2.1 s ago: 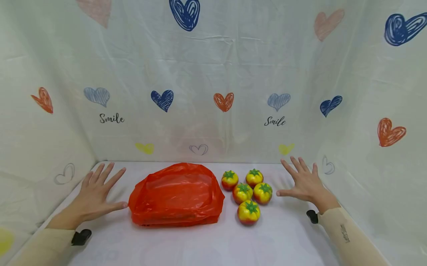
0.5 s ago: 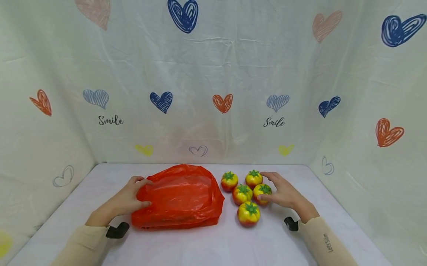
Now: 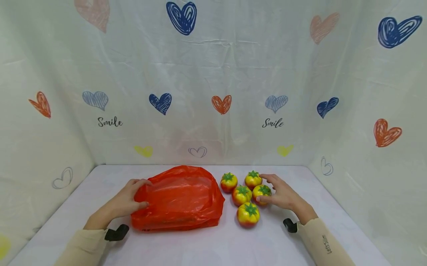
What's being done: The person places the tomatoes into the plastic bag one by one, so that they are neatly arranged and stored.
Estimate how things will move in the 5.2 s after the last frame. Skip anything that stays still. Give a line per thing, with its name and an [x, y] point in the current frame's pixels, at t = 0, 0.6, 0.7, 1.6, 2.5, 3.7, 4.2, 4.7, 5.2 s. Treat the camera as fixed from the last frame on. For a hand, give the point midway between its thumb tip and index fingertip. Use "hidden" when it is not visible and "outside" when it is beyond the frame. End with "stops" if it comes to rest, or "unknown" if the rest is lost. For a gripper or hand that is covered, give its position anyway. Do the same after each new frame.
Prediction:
yellow-red tomato: [262, 195] [262, 195] [262, 195] [262, 195] [263, 195] [263, 191] [259, 188] [254, 188] [245, 188]
right hand: [257, 188] [257, 190] [257, 191] [257, 193] [258, 192] [259, 191] [255, 188] [250, 189] [240, 189]

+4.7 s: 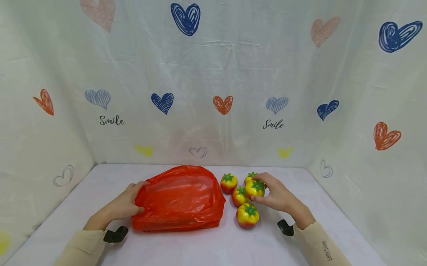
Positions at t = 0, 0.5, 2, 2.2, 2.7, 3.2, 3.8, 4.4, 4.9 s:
yellow-red tomato: [255, 190] [246, 189] [197, 179] [190, 179] [174, 181] [162, 183] [160, 188] stops
right hand: [250, 190] [240, 190] [190, 181] [183, 182] [166, 184] [156, 187] [152, 192] stops

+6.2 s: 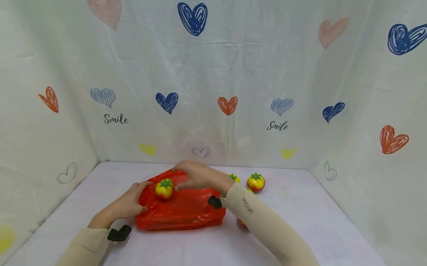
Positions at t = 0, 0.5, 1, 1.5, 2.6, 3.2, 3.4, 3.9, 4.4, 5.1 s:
yellow-red tomato: [244, 221] [244, 221] [244, 221] [244, 221] [244, 221] [244, 221] [244, 221] [252, 217] stops
right hand: [170, 182] [189, 183] [206, 184] [221, 187] [240, 202] [243, 213] [243, 216] [242, 218] stops

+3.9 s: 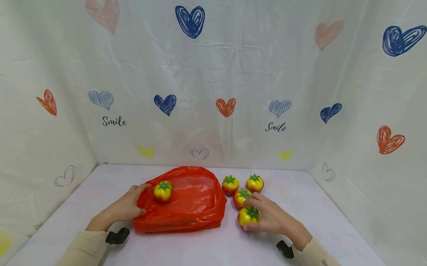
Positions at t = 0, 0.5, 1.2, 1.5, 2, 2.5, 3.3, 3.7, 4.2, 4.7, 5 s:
yellow-red tomato: [249, 217] [249, 218] [249, 218] [249, 218] [249, 217] [249, 217] [242, 211] [236, 207] [223, 200] [209, 196] [200, 193]
right hand: [241, 220] [241, 221] [242, 221] [242, 221] [242, 221] [242, 220] [236, 215] [229, 211] [216, 205] [202, 200] [193, 197]

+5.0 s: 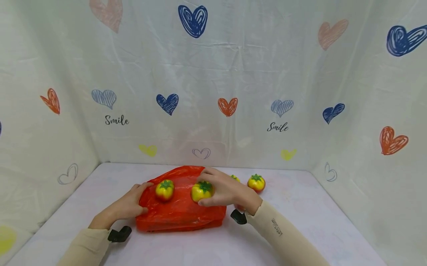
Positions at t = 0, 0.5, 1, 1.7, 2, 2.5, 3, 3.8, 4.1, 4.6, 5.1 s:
yellow-red tomato: [202, 192] [195, 187] [190, 185] [186, 184] [185, 186] stops
right hand: [194, 196] [186, 191] [181, 190] [178, 190] [178, 191] [179, 192] [179, 193] [182, 185] [186, 183] [195, 184] [207, 187]

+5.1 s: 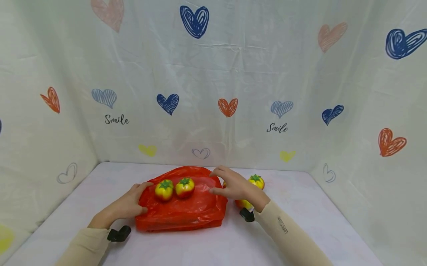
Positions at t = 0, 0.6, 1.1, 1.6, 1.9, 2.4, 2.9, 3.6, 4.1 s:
right hand: [207, 187] [221, 193] [231, 194] [235, 194] [237, 195] [238, 196] [238, 198] stops

